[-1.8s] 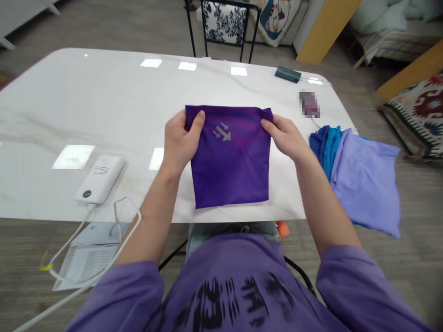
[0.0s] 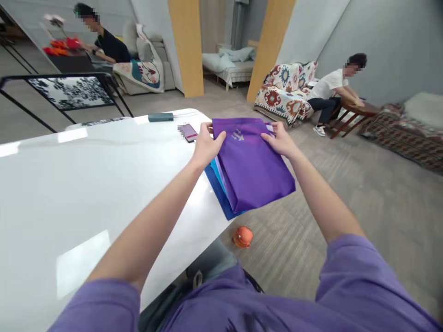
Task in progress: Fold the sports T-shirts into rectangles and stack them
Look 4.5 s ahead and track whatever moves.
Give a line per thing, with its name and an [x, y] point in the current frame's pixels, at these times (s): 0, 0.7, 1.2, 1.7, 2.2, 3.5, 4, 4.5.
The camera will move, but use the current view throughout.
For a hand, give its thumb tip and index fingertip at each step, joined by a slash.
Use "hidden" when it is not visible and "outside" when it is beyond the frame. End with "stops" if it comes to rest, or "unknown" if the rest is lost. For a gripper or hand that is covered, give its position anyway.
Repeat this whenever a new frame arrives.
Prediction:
dark purple T-shirt with pink sleeve: [253, 164] [241, 178] [241, 178] [241, 178] [241, 178] [241, 178] [242, 171] [240, 173]
left hand: [225, 134]/[214, 125] [219, 194]/[218, 195] [217, 195]/[215, 194] [219, 199]/[218, 197] [219, 198]/[217, 195] [213, 187]/[214, 188] [204, 168]/[205, 170] [211, 143]/[207, 141]
right hand: [259, 133]/[265, 123] [213, 133]/[212, 130] [194, 133]/[191, 130] [193, 134]/[190, 132] [194, 133]/[190, 130] [200, 114]/[208, 116] [240, 162]/[241, 159] [246, 140]/[246, 138]

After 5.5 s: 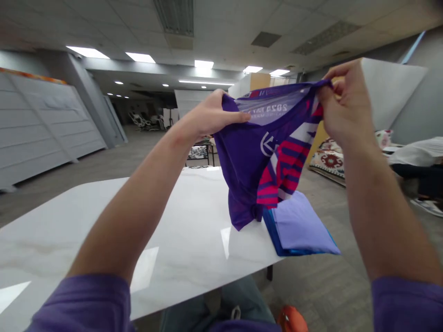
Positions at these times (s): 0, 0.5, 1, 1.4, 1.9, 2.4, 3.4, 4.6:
dark purple T-shirt with pink sleeve: [263, 152] [213, 191] [187, 210] [192, 230] [199, 240] [181, 224] stops
lavender Li-Ning T-shirt: [301, 224] [301, 224] [301, 224] [301, 224] [301, 224] [301, 224] [300, 193] [309, 181]

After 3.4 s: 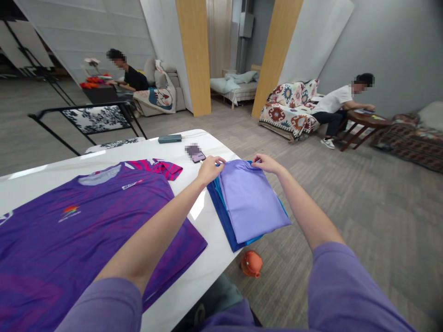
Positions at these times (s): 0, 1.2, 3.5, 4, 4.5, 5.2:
lavender Li-Ning T-shirt: [253, 198] [264, 210] hidden hidden hidden hidden
right hand: [252, 166]/[252, 165] [260, 146]/[259, 145] unknown

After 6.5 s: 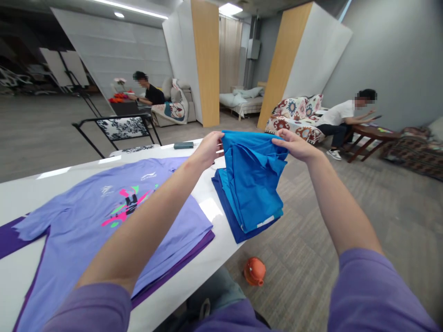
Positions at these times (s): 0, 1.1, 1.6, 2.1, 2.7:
blue Peak marathon T-shirt: [253, 175] [136, 146] [42, 51] [30, 144] hidden
blue Peak marathon T-shirt: hidden [251, 214] [251, 214] [251, 214] [255, 206]
right hand: [271, 142]/[277, 139] outside outside [167, 122]/[167, 110] [217, 234]/[212, 227]

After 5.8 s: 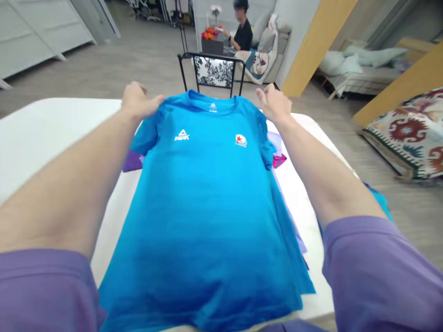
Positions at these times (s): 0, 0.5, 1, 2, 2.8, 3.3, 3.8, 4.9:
turquoise T-shirt with green Peak logo: [379, 201] [379, 201] [354, 236] outside [287, 212] [173, 197] [194, 200] [194, 200]
dark blue polo shirt with striped trim: [316, 231] [316, 231] [316, 231] [316, 231] [316, 231] [316, 231] [316, 231] [409, 238]
left hand: [166, 91]/[146, 92] [248, 121]/[240, 117] [328, 189]/[325, 184] [421, 133]/[392, 140] unknown
right hand: [259, 87]/[269, 97] [355, 155]/[357, 156] [356, 201]/[355, 198] outside unknown

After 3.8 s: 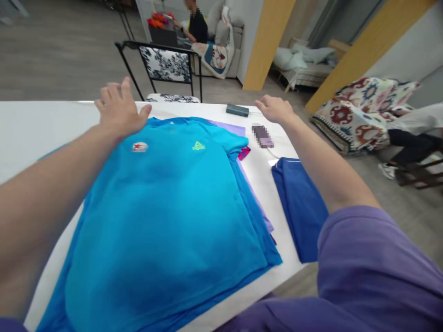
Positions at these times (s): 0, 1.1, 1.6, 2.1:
dark blue polo shirt with striped trim: [303, 205] [338, 196] hidden hidden
left hand: [157, 104]/[133, 89] [393, 138]/[359, 141] unknown
right hand: [255, 102]/[261, 105] outside unknown

